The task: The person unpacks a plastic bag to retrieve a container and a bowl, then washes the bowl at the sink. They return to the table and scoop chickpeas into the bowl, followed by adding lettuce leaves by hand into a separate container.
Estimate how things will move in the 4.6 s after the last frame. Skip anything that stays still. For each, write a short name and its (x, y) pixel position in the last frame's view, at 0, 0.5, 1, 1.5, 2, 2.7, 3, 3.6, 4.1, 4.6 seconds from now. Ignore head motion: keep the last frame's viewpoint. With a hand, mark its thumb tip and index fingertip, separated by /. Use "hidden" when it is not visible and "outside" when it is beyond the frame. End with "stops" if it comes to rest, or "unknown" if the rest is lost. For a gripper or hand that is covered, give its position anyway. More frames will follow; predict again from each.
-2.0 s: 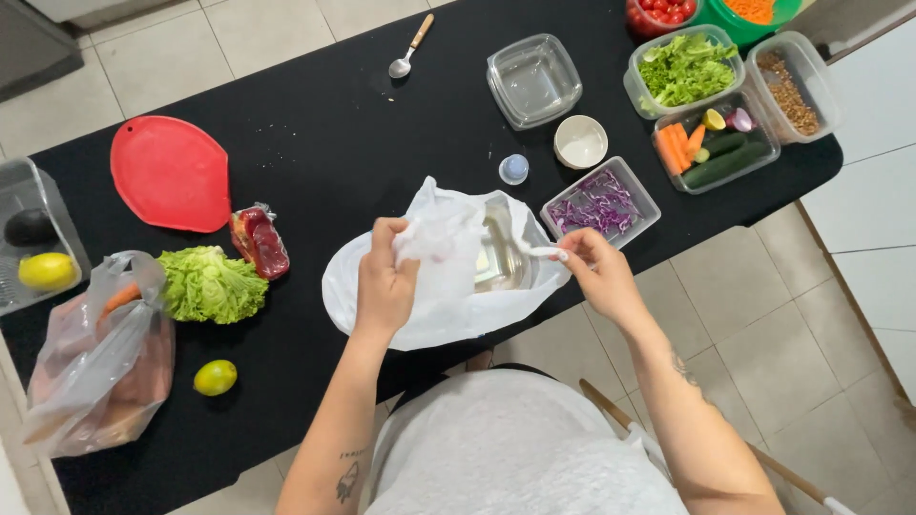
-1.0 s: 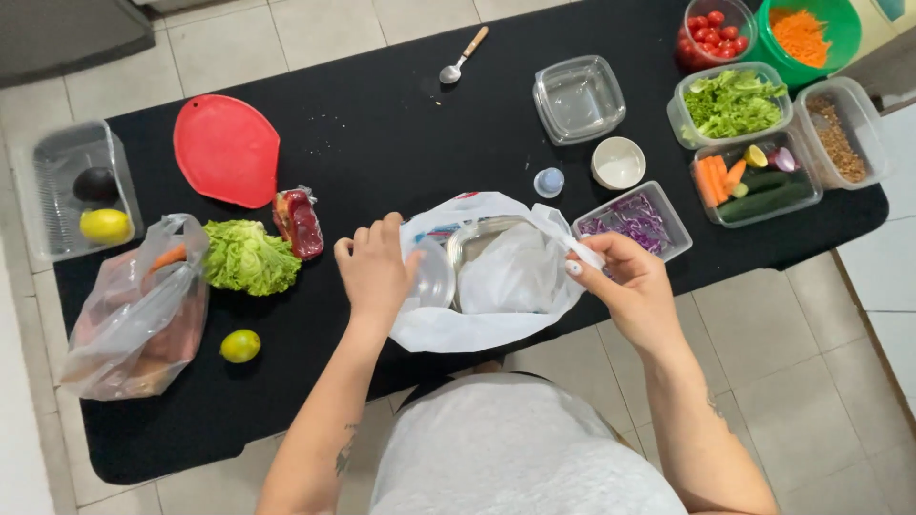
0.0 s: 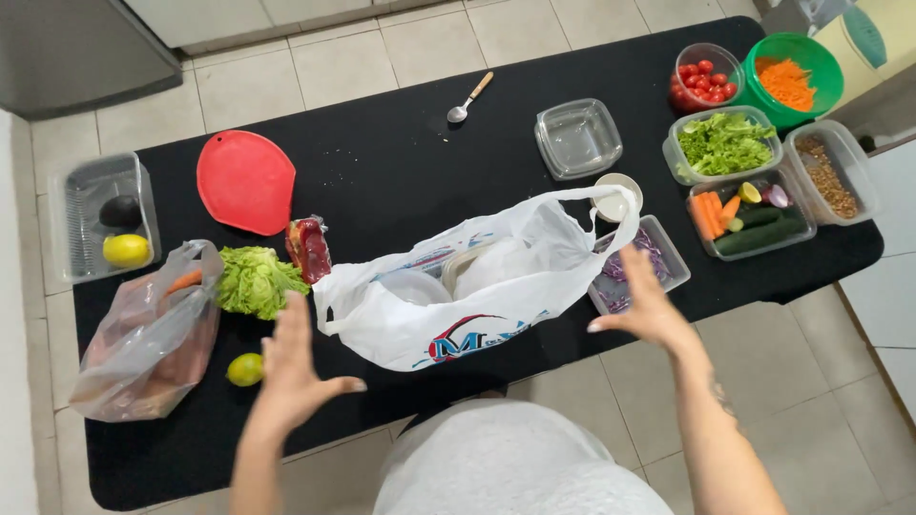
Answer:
white printed plastic bag: (458, 293) (450, 305) (429, 294) (454, 322) (444, 326) (432, 353) (433, 352) (430, 345) (436, 339) (430, 351)
left hand: (360, 372)/(293, 294) (426, 286)/(416, 260) (500, 269)/(502, 256) (469, 296)/(499, 318) (491, 364)/(476, 363) (450, 336)/(453, 315) (447, 336)/(450, 327) (438, 305)/(453, 320) (399, 305)/(415, 301) (463, 379)/(449, 350)
right hand: (594, 321)/(622, 239) (467, 313)/(472, 283) (447, 336)/(461, 313) (488, 342)/(495, 340) (457, 314)/(452, 308) (459, 316)/(447, 311) (462, 344)/(455, 311) (462, 355)/(453, 349) (506, 388)/(486, 389) (448, 330)/(438, 314)

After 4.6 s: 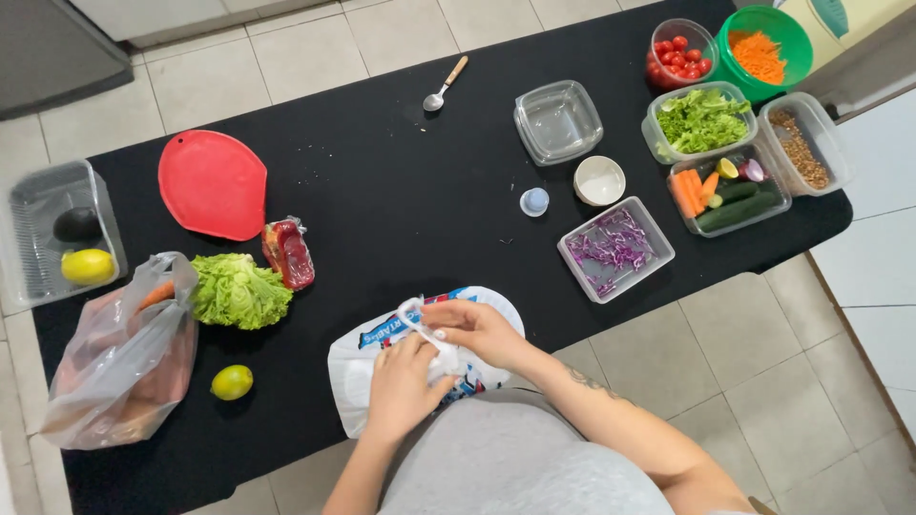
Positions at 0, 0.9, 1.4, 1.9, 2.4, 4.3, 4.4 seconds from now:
white printed plastic bag: (422, 355) (431, 351) (435, 347) (564, 360) outside outside outside
left hand: (458, 379)/(441, 351) (436, 349)/(434, 349) (449, 376)/(445, 354) (541, 405)/(536, 374) (650, 482)/(668, 469) unknown
right hand: (440, 332)/(428, 316) (454, 367)/(452, 334) (464, 376)/(453, 344) (544, 413)/(564, 405) outside outside outside

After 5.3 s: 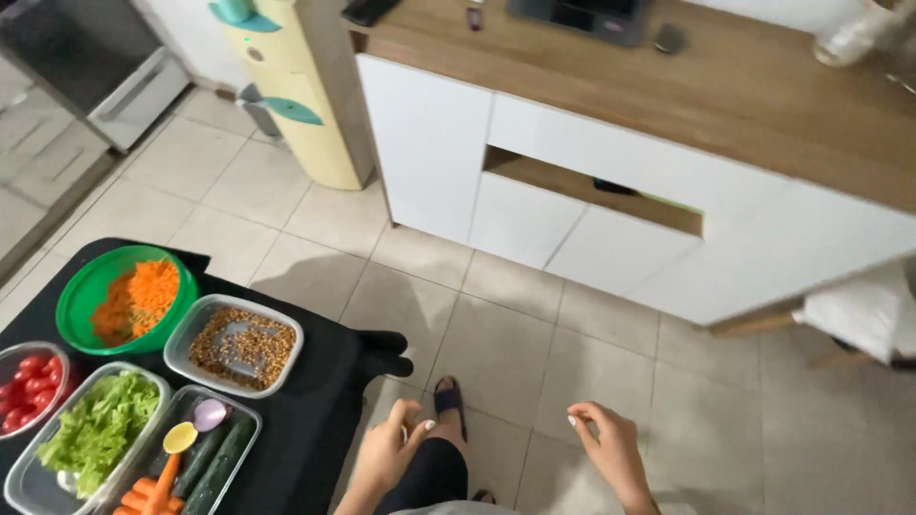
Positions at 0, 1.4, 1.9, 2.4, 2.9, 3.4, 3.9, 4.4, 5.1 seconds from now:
left hand: (430, 425)/(418, 418) (208, 201)/(213, 210) outside outside outside outside outside outside outside
right hand: (573, 421)/(570, 417) (102, 76)/(105, 86) outside outside outside outside outside outside outside

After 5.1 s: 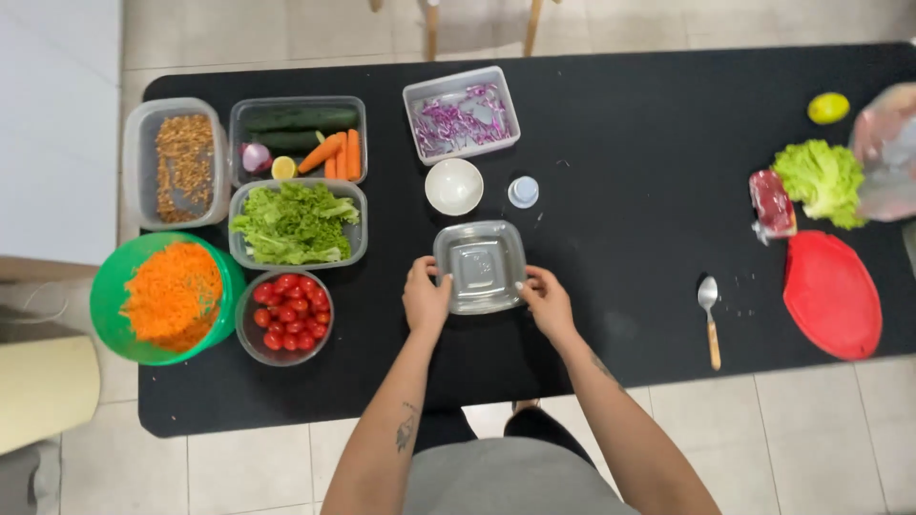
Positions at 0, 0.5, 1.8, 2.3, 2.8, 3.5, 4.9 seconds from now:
clear square plastic lid: (479, 266) (467, 264) (600, 292) (600, 292) (600, 292) (600, 292) hidden
clear square plastic container: (479, 269) (431, 313) (405, 304) (437, 305) (455, 294) (455, 294) hidden
clear square plastic container: hidden (440, 314) (492, 307) (548, 305) (549, 300) (549, 300) hidden
left hand: (448, 276)/(433, 259) (396, 314)/(383, 300) (373, 311)/(370, 306) (401, 315)/(396, 304) (416, 320)/(400, 292) (365, 401)/(374, 403) outside
right hand: (521, 286)/(527, 270) (523, 291)/(524, 288) (526, 339)/(534, 328) (582, 340)/(591, 331) (590, 345)/(599, 339) (530, 390)/(530, 420) outside

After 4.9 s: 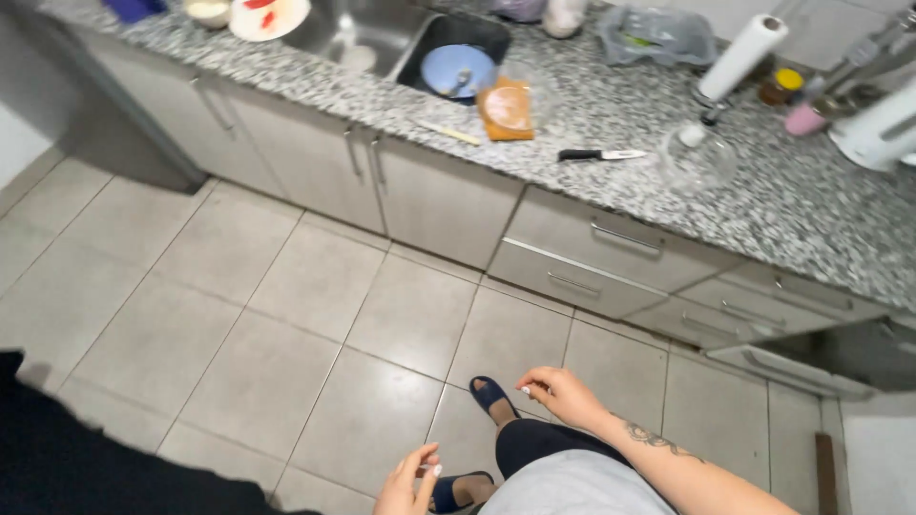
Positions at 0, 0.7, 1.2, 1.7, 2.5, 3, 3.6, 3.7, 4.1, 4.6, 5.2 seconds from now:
small green bowl: hidden hidden (367, 70) (367, 70) (366, 94) (362, 56) (388, 4) (387, 1) outside (378, 15) (374, 8)
left hand: (433, 465)/(436, 446) (486, 392)/(476, 379) (475, 397)/(456, 396) (377, 319)/(365, 318) (273, 45)/(279, 52) outside outside stops
right hand: (527, 385)/(517, 390) (576, 291)/(568, 297) (534, 251)/(526, 259) (413, 169)/(404, 175) (375, 74)/(374, 71) (363, 36)/(373, 45) outside outside outside outside/(384, 2) outside

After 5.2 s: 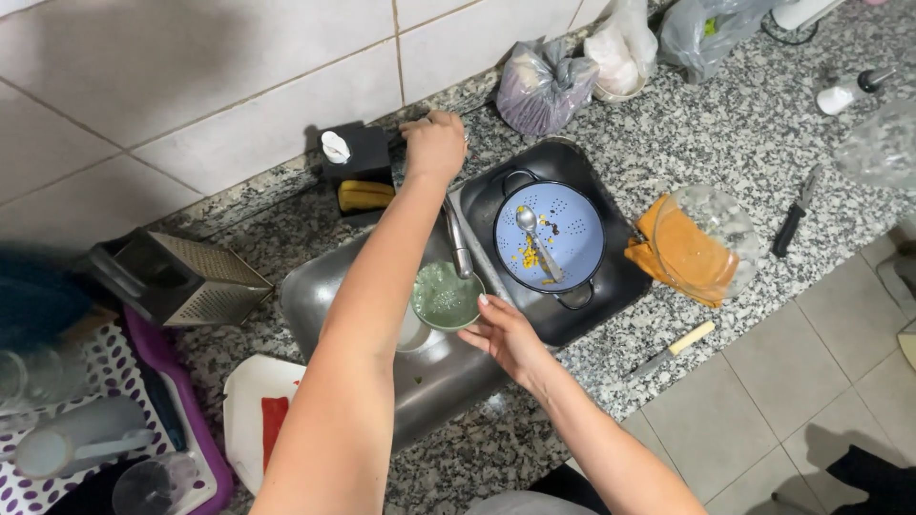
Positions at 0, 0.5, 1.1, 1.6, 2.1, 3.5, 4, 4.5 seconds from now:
small green bowl: (447, 296) (468, 385) (479, 453) (881, 426) outside outside outside outside
chrome faucet lever: (417, 132) (437, 142) (437, 142) (437, 142) hidden hidden hidden hidden
left hand: (462, 144)/(440, 117) (461, 348)/(448, 292) (412, 458)/(420, 428) (678, 498)/(683, 476) outside outside outside outside
right hand: (479, 300)/(471, 297) (483, 390)/(456, 368) (496, 434)/(464, 432) (865, 437)/(839, 402) outside outside outside outside

